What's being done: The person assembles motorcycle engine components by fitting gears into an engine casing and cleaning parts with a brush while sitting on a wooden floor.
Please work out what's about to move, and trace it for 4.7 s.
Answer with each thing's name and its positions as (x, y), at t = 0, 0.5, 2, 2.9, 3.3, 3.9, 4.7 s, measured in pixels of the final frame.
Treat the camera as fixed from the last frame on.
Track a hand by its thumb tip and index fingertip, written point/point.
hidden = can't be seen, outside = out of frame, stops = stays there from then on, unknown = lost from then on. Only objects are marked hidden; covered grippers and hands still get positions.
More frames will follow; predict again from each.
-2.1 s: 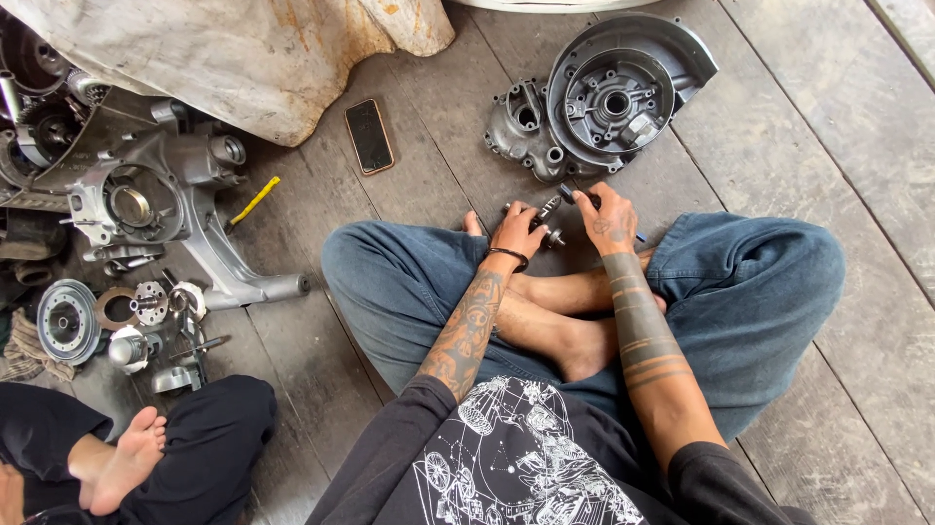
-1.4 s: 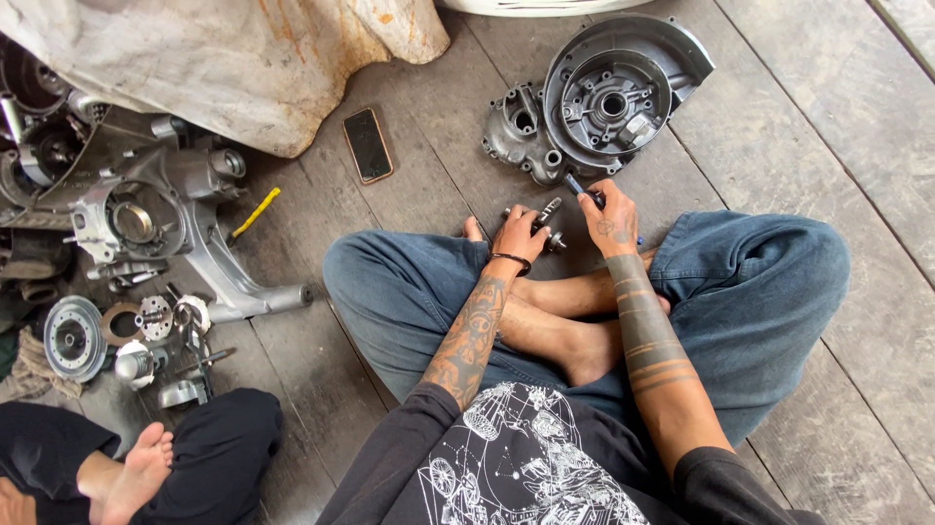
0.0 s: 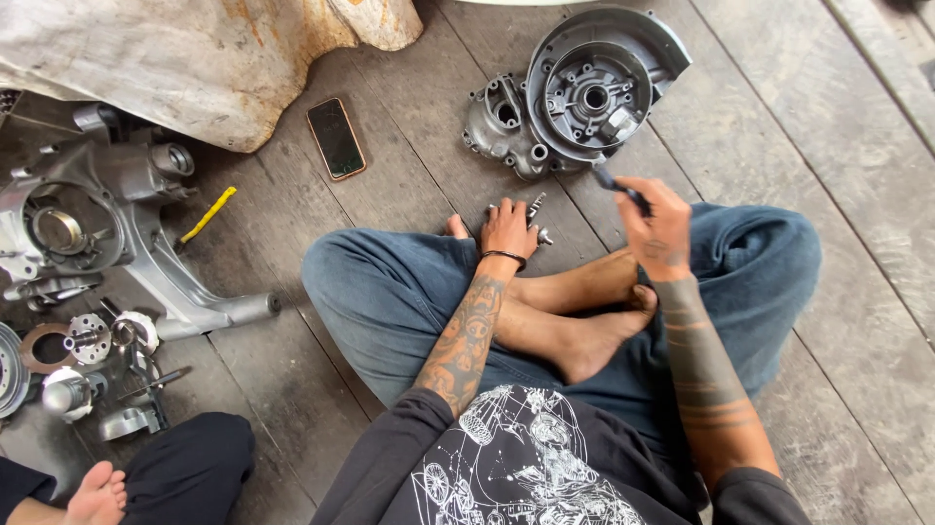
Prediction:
blue-handled brush: (628, 194) outside (765, 151) (621, 190) (604, 197) (592, 209) (582, 212)
steel sector gear on a shaft: (533, 219) (524, 223) (534, 229) (552, 222) stops
left hand: (536, 230)/(523, 214) (519, 236)/(497, 205) (535, 231)/(527, 224) (547, 225)/(551, 216) stops
right hand: (624, 197)/(618, 185) outside (727, 187)/(715, 181) (595, 205)/(589, 193) (587, 208)/(576, 193) (604, 209)/(590, 199) (592, 215)/(580, 198)

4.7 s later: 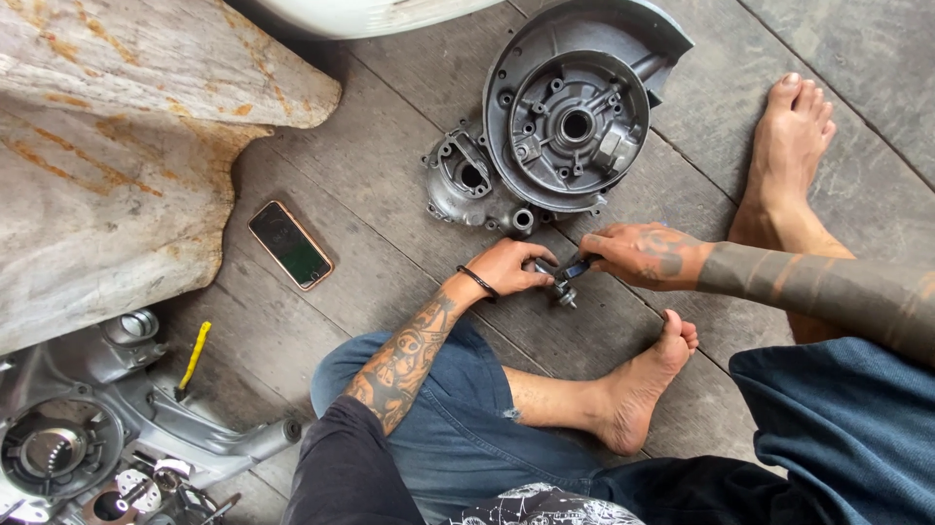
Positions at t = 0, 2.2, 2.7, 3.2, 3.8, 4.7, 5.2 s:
blue-handled brush: (587, 262) (593, 248) (580, 259) (584, 257) (621, 274) (607, 262) (612, 265)
right hand: (600, 266)/(582, 244) (599, 261)/(602, 253) (589, 269)/(590, 257) (595, 263)/(588, 250) (607, 266)/(589, 251) (601, 264)/(587, 254) (607, 270)/(597, 261)

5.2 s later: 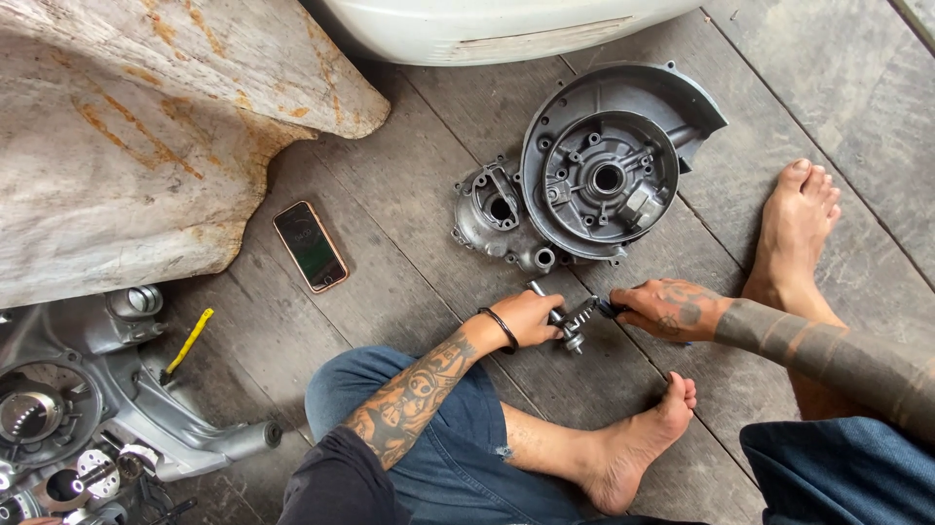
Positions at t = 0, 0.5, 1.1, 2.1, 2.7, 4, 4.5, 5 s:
blue-handled brush: (625, 314) (641, 320) (660, 325) (622, 301) (668, 256) (615, 241) (598, 219) (597, 204)
steel sector gear on a shaft: (570, 321) (575, 320) (570, 334) (574, 316) (576, 308) (541, 280) (552, 284) (552, 283)
left hand: (562, 336)/(560, 317) (579, 332)/(565, 313) (568, 346)/(560, 335) (572, 317)/(571, 337) (585, 325)/(562, 336) (539, 292)/(528, 297) (528, 308)/(525, 282) (534, 324)/(531, 286)
right hand: (620, 318)/(611, 308) (623, 313)/(620, 307) (640, 318)/(632, 315) (615, 307)/(616, 299) (624, 284)/(630, 279) (574, 269)/(576, 261) (556, 255)/(566, 250) (550, 234)/(561, 234)

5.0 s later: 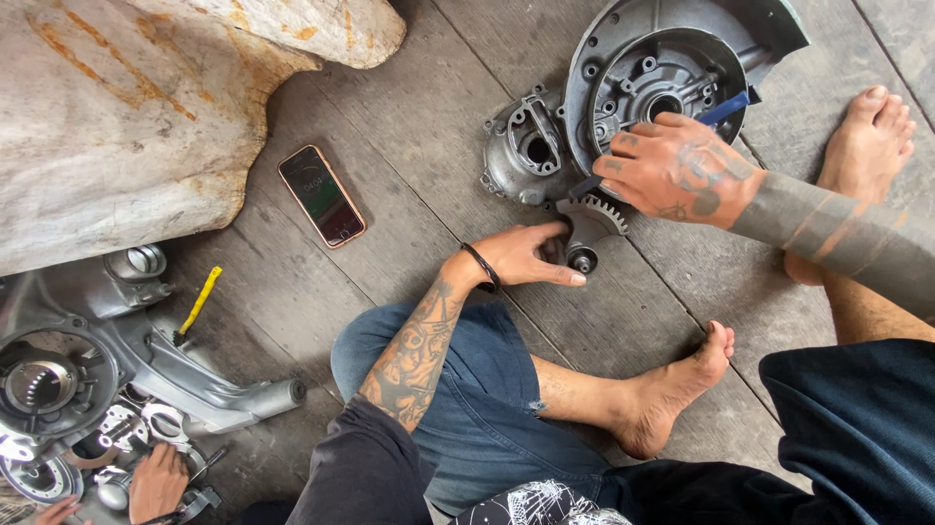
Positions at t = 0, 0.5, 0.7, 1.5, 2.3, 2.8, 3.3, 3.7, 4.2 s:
blue-handled brush: (660, 144) (654, 161) (651, 168) (680, 166) (664, 196) (668, 192) (676, 159) (653, 183) (658, 142)
left hand: (586, 282)/(572, 239) (580, 262)/(582, 242) (570, 258)/(577, 243) (562, 254)/(545, 252) (559, 255)/(553, 251) (560, 254)/(551, 251) (560, 254)/(559, 251) stops
right hand: (602, 181)/(613, 180) (601, 198)/(603, 189) (601, 204)/(603, 195) (626, 210)/(627, 199) (637, 231)/(607, 219) (623, 223)/(621, 217) (634, 216)/(616, 205) (628, 224)/(603, 216) (614, 189)/(603, 192)

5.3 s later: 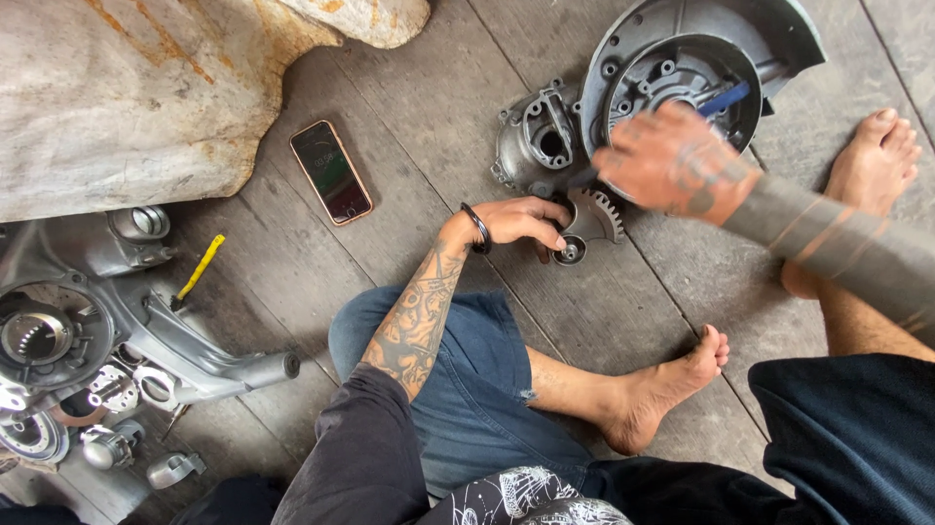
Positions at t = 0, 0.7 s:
blue-handled brush: (654, 139) (681, 113)

